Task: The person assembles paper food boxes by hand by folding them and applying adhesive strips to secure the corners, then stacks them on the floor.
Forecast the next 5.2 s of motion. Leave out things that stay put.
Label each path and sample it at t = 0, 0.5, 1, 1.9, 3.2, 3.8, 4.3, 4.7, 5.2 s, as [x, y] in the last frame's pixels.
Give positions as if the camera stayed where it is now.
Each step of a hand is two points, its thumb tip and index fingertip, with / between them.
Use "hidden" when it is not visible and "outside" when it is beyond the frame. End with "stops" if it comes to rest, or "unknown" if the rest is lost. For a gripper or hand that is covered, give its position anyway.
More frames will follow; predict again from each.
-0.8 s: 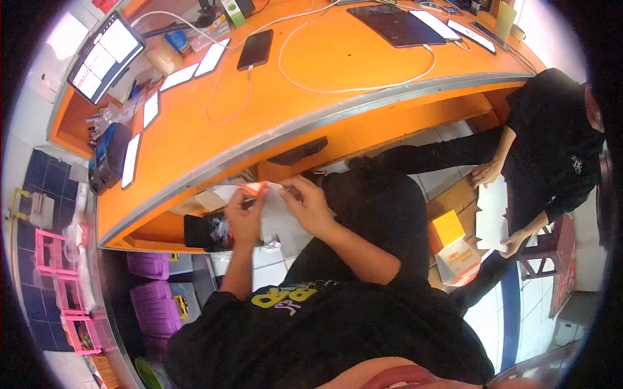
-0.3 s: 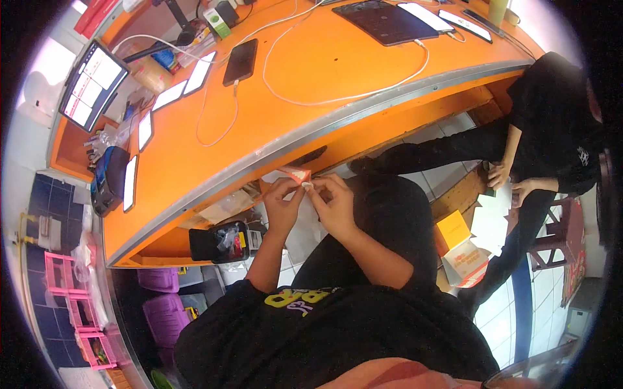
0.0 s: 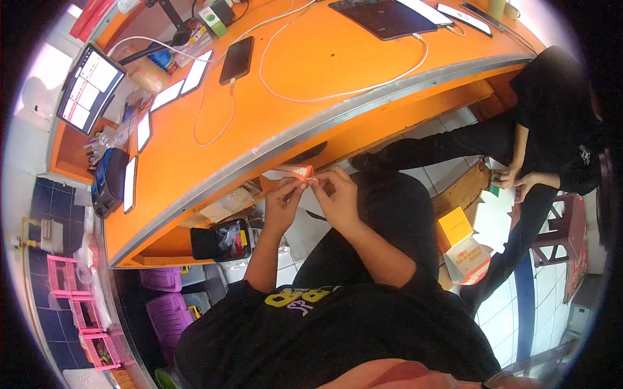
printed paper food box blank: [295, 174] [285, 177] [288, 191] [311, 183] [324, 175] [303, 208] [301, 215] [309, 222] [315, 193]
left hand: [306, 188]/[305, 182] [290, 186]/[290, 179] [261, 185]/[256, 179] [290, 189]/[278, 185] [300, 216]/[302, 204] [297, 200]/[291, 189] [286, 214]/[276, 210] [295, 260]/[305, 241] [326, 207]/[322, 197]
right hand: [314, 180]/[318, 179] [295, 213]/[294, 183] [308, 190]/[312, 177] [307, 214]/[301, 205] [312, 211]/[310, 200] [314, 191]/[322, 183] [314, 196]/[322, 192] [330, 177]/[324, 185] [333, 181]/[333, 165]

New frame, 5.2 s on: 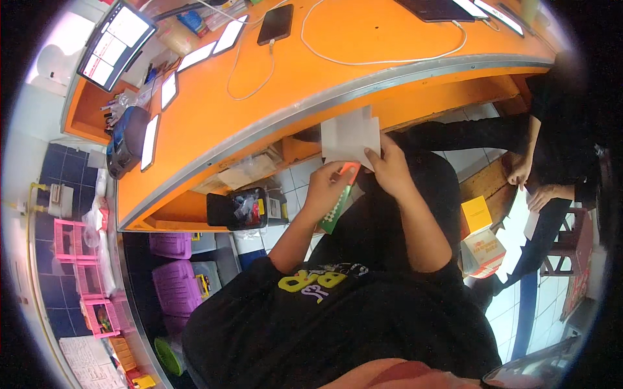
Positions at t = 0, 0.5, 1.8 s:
printed paper food box blank: [348, 160] [332, 176] [346, 207]
left hand: [357, 176]/[353, 166] [344, 169]/[343, 165] [310, 155]/[313, 156]
right hand: [367, 150]/[368, 135] [356, 169]/[360, 165] [340, 177]/[337, 165]

